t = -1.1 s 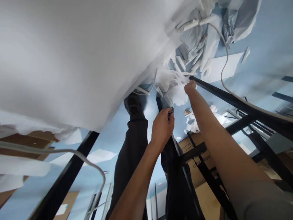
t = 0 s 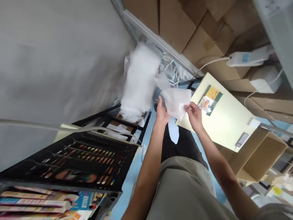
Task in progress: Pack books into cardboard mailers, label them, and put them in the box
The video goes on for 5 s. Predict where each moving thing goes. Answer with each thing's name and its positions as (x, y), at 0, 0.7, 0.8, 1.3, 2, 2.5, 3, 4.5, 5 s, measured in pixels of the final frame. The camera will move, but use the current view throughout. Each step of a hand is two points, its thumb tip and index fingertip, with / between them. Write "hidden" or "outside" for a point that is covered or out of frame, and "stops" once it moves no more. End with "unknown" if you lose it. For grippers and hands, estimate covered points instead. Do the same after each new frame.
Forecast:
white foam wrap sheet: (175, 101) (220, 123) (219, 124) (218, 126) (224, 127) (246, 126) (229, 126) (225, 122) (225, 121)
left hand: (161, 95)/(170, 96) (220, 121)/(219, 111) (218, 121)/(218, 111) (207, 124)/(206, 117) (227, 129)/(226, 129) (221, 121)/(222, 115) (215, 116)/(214, 116) (205, 112)/(204, 109) (203, 114)/(205, 107)
right hand: (184, 105)/(184, 108) (233, 127)/(229, 127) (233, 127)/(230, 127) (238, 132)/(235, 127) (223, 134)/(224, 125) (264, 140)/(257, 137) (253, 138)/(250, 137) (252, 140)/(249, 139) (220, 112)/(215, 109)

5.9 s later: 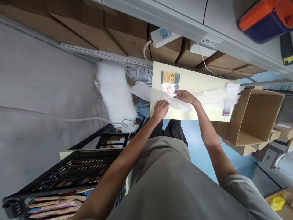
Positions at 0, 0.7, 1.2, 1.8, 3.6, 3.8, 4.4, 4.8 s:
white foam wrap sheet: (188, 101) (186, 106) (188, 108) (189, 106) (187, 95) (191, 97) (193, 98) (192, 100)
left hand: (167, 105)/(170, 106) (167, 110)/(171, 111) (168, 109)/(172, 109) (163, 100)/(168, 96) unknown

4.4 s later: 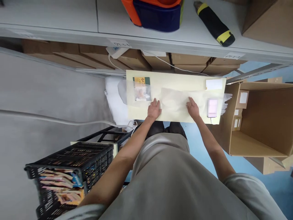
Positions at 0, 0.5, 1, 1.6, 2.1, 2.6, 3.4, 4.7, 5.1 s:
white foam wrap sheet: (174, 100) (172, 102) (166, 101) (166, 103) (166, 103) (166, 103) (166, 103) (166, 103) (162, 104)
green and yellow book: (142, 89) (142, 89) (142, 89) (145, 89) (121, 74) (141, 103) (144, 101) stops
left hand: (160, 110)/(160, 102) (155, 107)/(159, 104) (138, 97)/(140, 91) (139, 89)/(138, 86) (114, 80)/(115, 77) (135, 101)/(136, 98) (136, 104)/(137, 100) (126, 102)/(124, 99) (116, 102)/(119, 103)
right hand: (187, 105)/(185, 103) (190, 104)/(189, 102) (146, 100)/(146, 99) (148, 101)/(148, 99) (144, 100)/(149, 101) (147, 106)/(149, 107) (151, 107)/(153, 104) (146, 106)/(147, 104) (147, 106)/(148, 104)

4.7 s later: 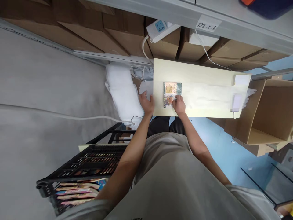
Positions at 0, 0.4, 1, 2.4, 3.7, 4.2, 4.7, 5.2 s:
white foam wrap sheet: (196, 95) (195, 97) (199, 96) (206, 95) (216, 94) (214, 96) (204, 94) (203, 92)
green and yellow book: (173, 95) (173, 95) (173, 95) (183, 92) (201, 91) (204, 94) (188, 93) (190, 89)
left hand: (151, 95)/(147, 92) (142, 95)/(143, 97) (183, 101)/(184, 98) (185, 97)/(182, 94) (203, 99)/(201, 94) (200, 97)/(199, 93) (184, 94)/(181, 93) (193, 95)/(190, 93)
right hand: (174, 100)/(174, 97) (175, 100)/(174, 98) (189, 91)/(184, 96) (182, 95)/(179, 96) (200, 99)/(196, 95) (209, 99)/(207, 97) (193, 101)/(191, 96) (192, 99)/(188, 94)

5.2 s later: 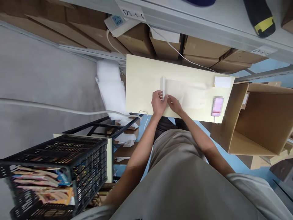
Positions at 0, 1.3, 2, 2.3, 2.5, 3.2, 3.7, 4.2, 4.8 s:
white foam wrap sheet: (181, 93) (179, 93) (176, 96) (173, 96) (176, 96) (184, 100) (145, 83) (140, 79) (140, 78)
left hand: (165, 96)/(162, 93) (165, 95)/(162, 93) (173, 99)/(174, 96) (163, 97)/(162, 95) (170, 96)/(167, 96) (176, 100)/(174, 98) (139, 85)/(136, 81) (133, 83)/(132, 78) (90, 154)/(94, 150)
right hand: (168, 100)/(165, 95) (173, 102)/(173, 94) (185, 101)/(183, 99) (180, 106)/(178, 100) (178, 107)/(177, 103) (187, 102)/(186, 100) (151, 86)/(154, 86) (146, 84)/(153, 81) (89, 139)/(94, 129)

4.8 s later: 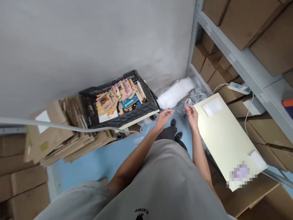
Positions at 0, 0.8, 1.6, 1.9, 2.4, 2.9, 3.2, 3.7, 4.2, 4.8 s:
brown cardboard mailer with white label: (47, 130) (47, 130) (28, 135) (72, 109) (183, 110) (220, 125) (229, 127) (230, 137) (226, 135) (230, 135)
left hand: (173, 112)/(174, 112) (64, 142)/(69, 139) (17, 170)/(18, 171) (53, 144)/(58, 139) (164, 131)/(166, 119) (212, 113)/(210, 110) (222, 111)/(220, 108) (225, 122)/(226, 119) (223, 130)/(221, 121) (225, 126)/(225, 124)
right hand: (187, 107)/(187, 105) (73, 134)/(83, 131) outside/(30, 156) (61, 152)/(84, 148) (175, 142)/(180, 136) (241, 146)/(244, 145) (239, 148)/(239, 150) (240, 153)/(240, 152) (252, 155)/(249, 155) (244, 148)/(242, 147)

